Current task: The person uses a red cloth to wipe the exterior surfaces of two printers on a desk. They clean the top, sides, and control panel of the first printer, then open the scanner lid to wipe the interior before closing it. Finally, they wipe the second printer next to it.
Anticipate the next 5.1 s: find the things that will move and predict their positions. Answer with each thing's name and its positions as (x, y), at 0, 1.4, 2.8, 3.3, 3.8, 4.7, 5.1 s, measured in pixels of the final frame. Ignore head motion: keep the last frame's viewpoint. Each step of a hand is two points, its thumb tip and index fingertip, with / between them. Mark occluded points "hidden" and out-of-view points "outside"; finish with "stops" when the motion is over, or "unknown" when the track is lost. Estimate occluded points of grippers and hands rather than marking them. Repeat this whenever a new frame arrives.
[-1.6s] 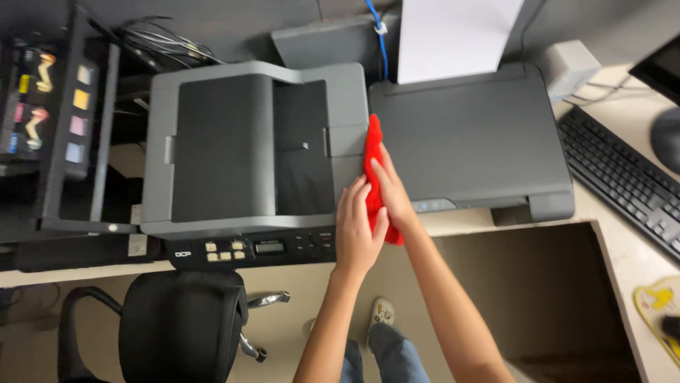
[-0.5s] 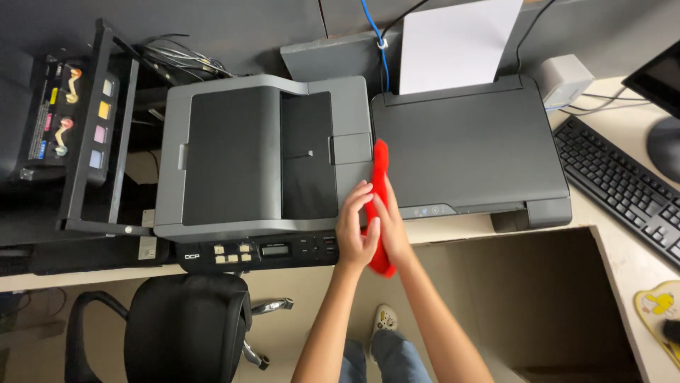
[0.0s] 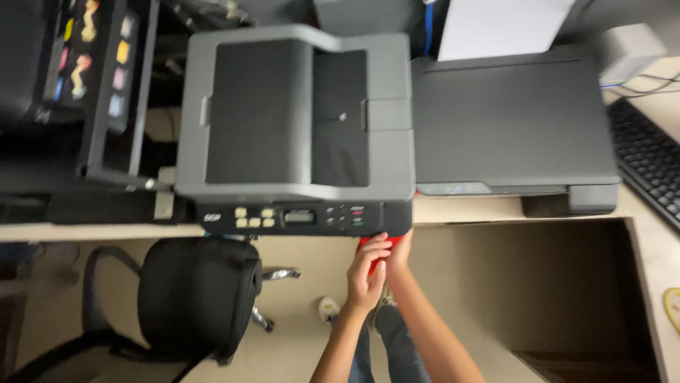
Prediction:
red cloth: (379, 249) (282, 220) (254, 226) (231, 230) (207, 232) (124, 203) (95, 99)
left hand: (382, 257)/(386, 251) (265, 263)/(270, 255) (237, 215)/(260, 209) (219, 226)/(234, 214) (210, 239)/(205, 221) (55, 300)/(46, 249) outside
right hand: (409, 224)/(388, 217) (301, 201)/(283, 189) (234, 221)/(218, 204) (239, 224)/(228, 207) (241, 229)/(226, 213) (173, 211)/(165, 179) (64, 117)/(60, 74)

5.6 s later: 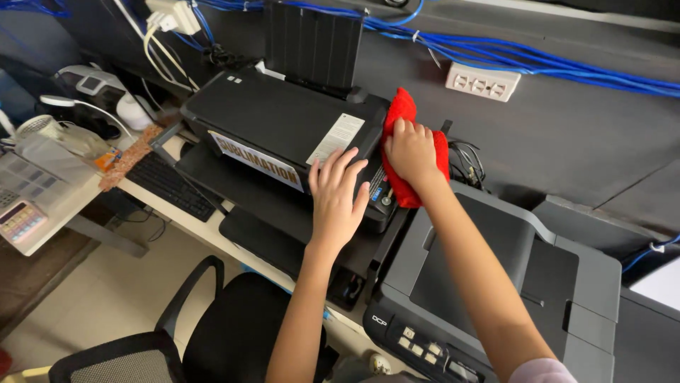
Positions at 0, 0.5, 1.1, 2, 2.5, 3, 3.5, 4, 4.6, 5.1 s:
red cloth: (412, 149) (412, 153) (419, 156) (391, 188) (425, 151) (428, 157) (411, 178) (411, 214) (397, 221) (407, 158)
left hand: (367, 183)/(363, 162) (365, 182)/(365, 165) (364, 178)/(364, 166) (358, 184)/(361, 173) (360, 185)/(362, 174) (361, 186)/(364, 174) (357, 184)/(359, 161) (353, 184)/(361, 163) (347, 184)/(358, 167) (358, 187)/(367, 169)
right hand: (389, 139)/(400, 130) (401, 137)/(412, 118) (394, 139)/(406, 125) (365, 185)/(373, 172) (397, 142)/(391, 128) (399, 130)/(399, 120) (373, 187)/(376, 179) (386, 239)/(378, 211) (373, 234)/(370, 212) (388, 164)/(394, 138)

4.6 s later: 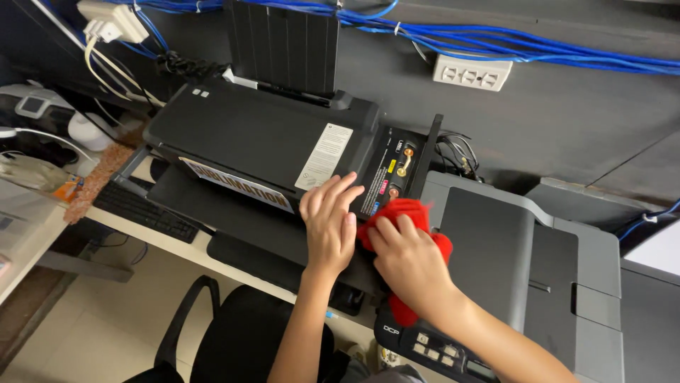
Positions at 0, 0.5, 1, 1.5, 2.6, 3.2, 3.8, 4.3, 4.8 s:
red cloth: (406, 239) (410, 173) (394, 200) (420, 155) (426, 155) (431, 161) (423, 174) (433, 186) (419, 195)
left hand: (352, 210)/(360, 188) (363, 211)/(369, 189) (363, 212)/(366, 191) (365, 211)/(369, 194) stops
right hand: (383, 256)/(377, 233) (391, 181)/(394, 153) (387, 233)/(371, 204) (407, 144)/(406, 124) (418, 162)/(417, 148) (412, 163)/(414, 155) (408, 183)/(405, 167) (400, 195)/(407, 190) (399, 210)/(395, 192)

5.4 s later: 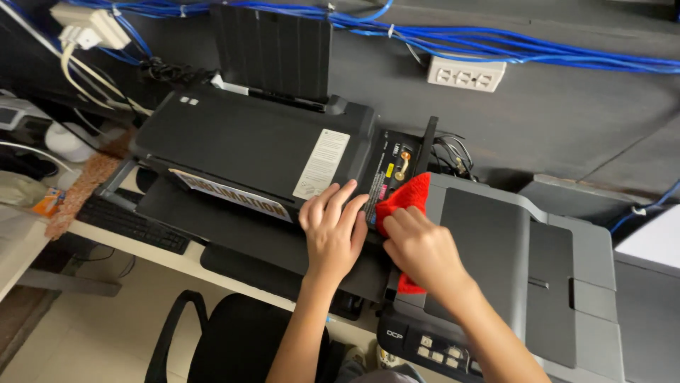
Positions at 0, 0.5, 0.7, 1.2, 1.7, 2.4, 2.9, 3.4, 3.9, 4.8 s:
red cloth: (406, 218) (395, 207) (400, 186) (405, 182) (387, 241) (335, 223) (295, 193) (330, 214) (271, 183) (220, 160)
left hand: (361, 213)/(364, 196) (352, 218)/(339, 187) (353, 217)/(344, 188) (347, 219)/(342, 185) (316, 230)/(326, 182) (279, 248)/(278, 226) (298, 240)/(288, 224) (318, 250)/(299, 228) (242, 201)/(233, 182) (162, 158)/(176, 147)
right hand: (392, 237)/(394, 230) (362, 194)/(369, 159) (361, 162)/(376, 125) (366, 134)/(383, 110) (343, 261)/(351, 210) (308, 240)/(278, 212) (286, 223)/(262, 207) (317, 235)/(278, 224) (242, 190)/(209, 178) (208, 174)/(184, 159)

